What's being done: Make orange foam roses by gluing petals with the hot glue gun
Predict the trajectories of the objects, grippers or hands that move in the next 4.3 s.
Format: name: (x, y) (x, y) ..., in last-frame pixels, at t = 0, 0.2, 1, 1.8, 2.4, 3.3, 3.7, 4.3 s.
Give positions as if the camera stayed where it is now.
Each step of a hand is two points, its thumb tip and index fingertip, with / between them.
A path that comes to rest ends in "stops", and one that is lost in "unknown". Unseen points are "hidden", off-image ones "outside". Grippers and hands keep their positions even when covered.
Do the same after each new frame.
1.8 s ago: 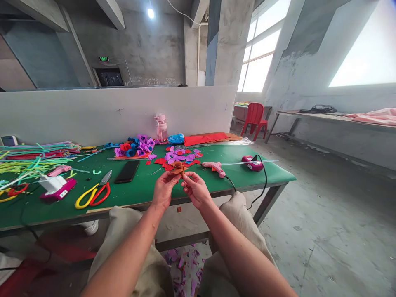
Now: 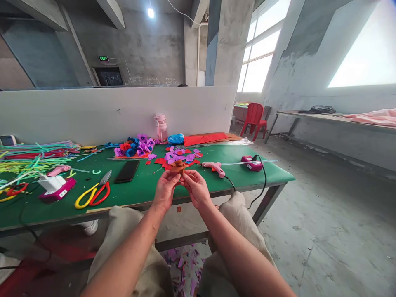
orange foam rose: (178, 167) (177, 166) (175, 169) (178, 173) (185, 171) (177, 173) (180, 176) (184, 180)
left hand: (181, 175)/(177, 171) (180, 175)/(177, 171) (179, 175)/(176, 169) (182, 178)/(178, 177) (187, 180)/(184, 173) (178, 177)/(177, 170) (178, 180)/(180, 171) (181, 183)/(185, 174)
right hand: (184, 174)/(185, 174) (183, 175)/(185, 173) (183, 176)/(180, 173) (181, 178)/(184, 175) (190, 176)/(189, 169) (186, 175)/(185, 178) (192, 171)/(192, 173) (192, 171)/(188, 173)

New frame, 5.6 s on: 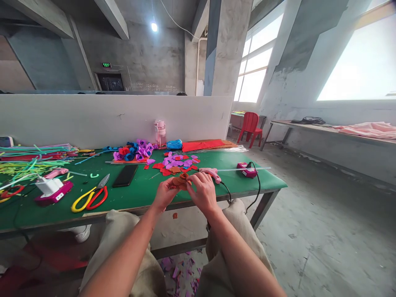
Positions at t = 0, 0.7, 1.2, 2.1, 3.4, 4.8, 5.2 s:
left hand: (182, 187)/(185, 182) (182, 187)/(183, 186) (180, 187)/(183, 186) (180, 181)/(179, 176) (175, 182)/(171, 181) (177, 184)/(179, 186) (176, 183)/(176, 186)
right hand: (188, 181)/(186, 182) (188, 185)/(183, 180) (187, 180)/(189, 185) (197, 174)/(196, 178) (188, 180)/(187, 185) (184, 184)/(182, 186) (198, 172)/(193, 174)

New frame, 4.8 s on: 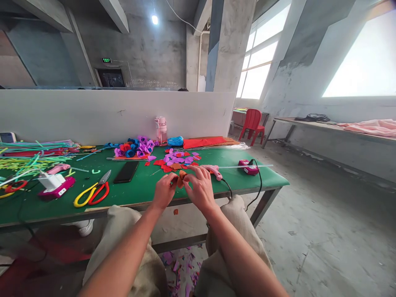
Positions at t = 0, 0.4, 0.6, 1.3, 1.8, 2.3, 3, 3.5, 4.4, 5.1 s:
orange foam rose: (181, 178) (178, 179) (183, 187) (184, 192) (185, 193) (184, 188) (186, 194) (180, 174) (176, 173) (180, 177)
left hand: (178, 181)/(180, 183) (177, 179)/(177, 182) (181, 183)/(182, 187) (181, 191)/(185, 192) (184, 192)/(186, 194) (184, 186)/(183, 191) (182, 191)/(187, 193) (186, 182)/(187, 179) (182, 178)/(179, 177) (181, 182)/(178, 184)
right hand: (185, 180)/(184, 182) (199, 169)/(195, 171) (191, 175)/(189, 180) (191, 182)/(190, 187) (189, 187)/(189, 190) (191, 183)/(189, 181) (191, 187)/(193, 191) (203, 169)/(200, 174) (194, 176)/(193, 174) (178, 182)/(179, 171)

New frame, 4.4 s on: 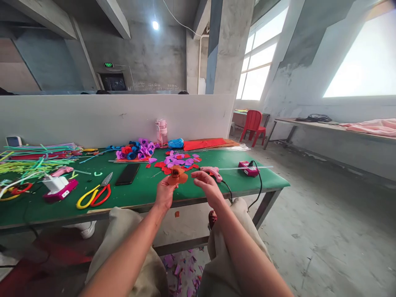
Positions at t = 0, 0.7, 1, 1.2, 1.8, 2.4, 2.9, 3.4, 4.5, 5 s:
orange foam rose: (176, 175) (180, 179) (182, 178) (176, 176) (178, 176) (167, 172) (172, 168) (179, 172) (181, 173) (182, 174)
left hand: (182, 180)/(179, 179) (181, 184)/(178, 186) (182, 183)/(181, 182) (176, 179)/(175, 181) (178, 180)/(178, 179) (173, 176)/(170, 176) (177, 180)/(176, 180) (181, 183)/(180, 185) (185, 185)/(180, 187) (186, 187)/(180, 188)
right hand: (194, 178)/(193, 175) (178, 184)/(179, 173) (184, 183)/(182, 171) (185, 178)/(181, 172) (185, 178)/(183, 177) (191, 174)/(189, 175) (181, 179)/(180, 179) (182, 179)/(181, 181) (193, 173)/(191, 175) (190, 176)/(190, 174)

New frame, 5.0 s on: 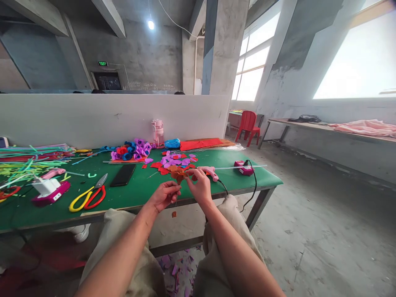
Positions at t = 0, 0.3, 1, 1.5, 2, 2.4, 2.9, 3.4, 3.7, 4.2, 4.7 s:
right hand: (187, 176)/(186, 175) (185, 178)/(184, 181) (185, 179)/(184, 178) (186, 175)/(185, 178) (187, 177)/(188, 182) (193, 172)/(188, 171) (184, 177)/(186, 180) (186, 177)/(184, 177) stops

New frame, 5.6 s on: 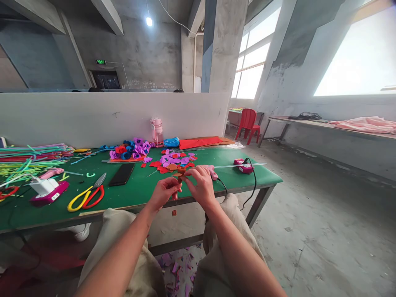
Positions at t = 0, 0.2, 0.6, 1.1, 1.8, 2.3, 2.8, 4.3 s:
orange foam rose: (182, 175) (184, 174) (177, 171) (181, 174) (177, 171) (182, 172) hidden (153, 164)
right hand: (185, 176)/(185, 177) (188, 174)/(189, 173) (185, 177)/(188, 179) (189, 176)/(186, 176) (184, 180)/(179, 178) (184, 176)/(180, 179) (197, 168)/(192, 172) (193, 170)/(189, 173)

